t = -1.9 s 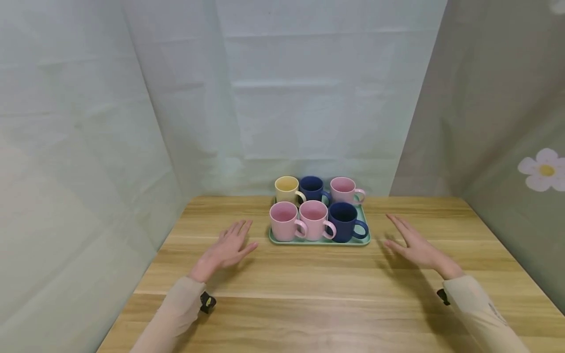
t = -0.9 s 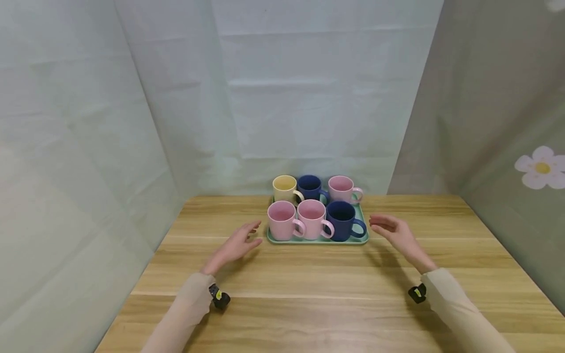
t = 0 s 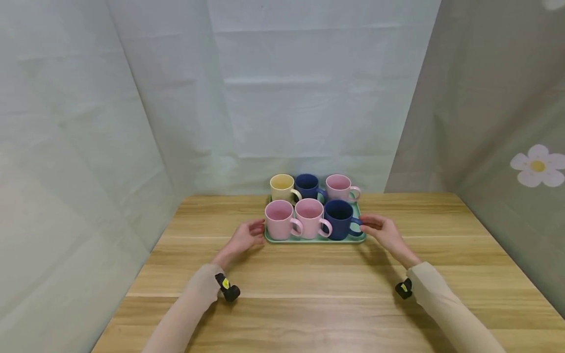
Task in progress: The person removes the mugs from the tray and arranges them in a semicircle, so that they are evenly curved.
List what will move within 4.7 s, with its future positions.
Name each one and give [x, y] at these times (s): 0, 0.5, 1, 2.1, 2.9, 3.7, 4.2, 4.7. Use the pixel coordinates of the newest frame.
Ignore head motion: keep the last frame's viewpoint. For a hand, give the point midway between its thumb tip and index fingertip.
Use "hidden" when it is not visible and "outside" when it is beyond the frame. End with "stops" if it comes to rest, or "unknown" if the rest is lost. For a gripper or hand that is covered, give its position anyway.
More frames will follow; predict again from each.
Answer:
dark blue mug: [338, 220] [338, 220] [338, 220] [341, 220] [345, 217] [352, 218] [351, 219] [348, 224]
right hand: [351, 222] [349, 223] [349, 223] [352, 224] [357, 221] [365, 222] [366, 224] [363, 227]

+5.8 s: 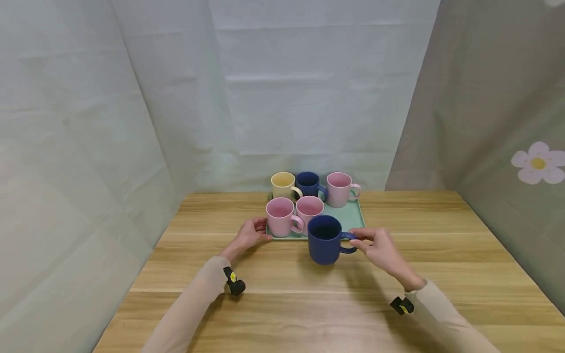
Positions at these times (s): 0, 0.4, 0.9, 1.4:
dark blue mug: hidden [317, 246] [309, 254] [301, 260]

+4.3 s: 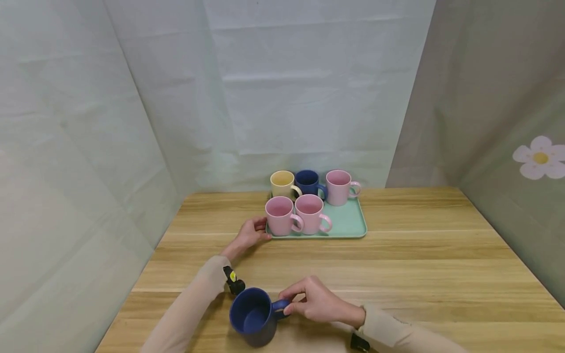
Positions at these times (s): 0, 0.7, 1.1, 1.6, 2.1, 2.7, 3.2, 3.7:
right hand: [270, 309] [273, 310] [283, 278] [300, 241] [313, 229] [319, 221] stops

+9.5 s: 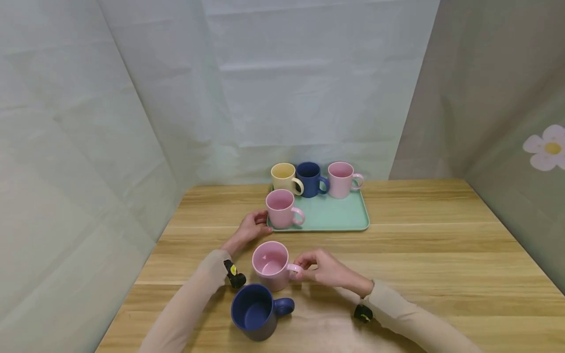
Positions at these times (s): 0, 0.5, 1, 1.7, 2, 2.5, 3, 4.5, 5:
pink mug: [281, 209] [281, 209] [281, 209] [281, 209] [280, 209] [281, 209] [282, 209] [295, 232] [295, 237]
right hand: [284, 275] [285, 261] [290, 232] [292, 215] [288, 217] [287, 215] [290, 215] [305, 238] [306, 243]

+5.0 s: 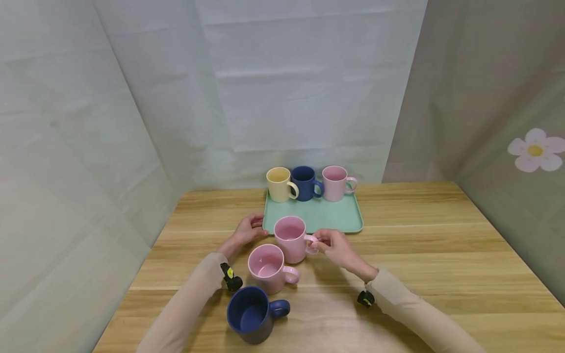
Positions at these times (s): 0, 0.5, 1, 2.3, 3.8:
right hand: [301, 244] [301, 247] [301, 247] [303, 248] [347, 182]

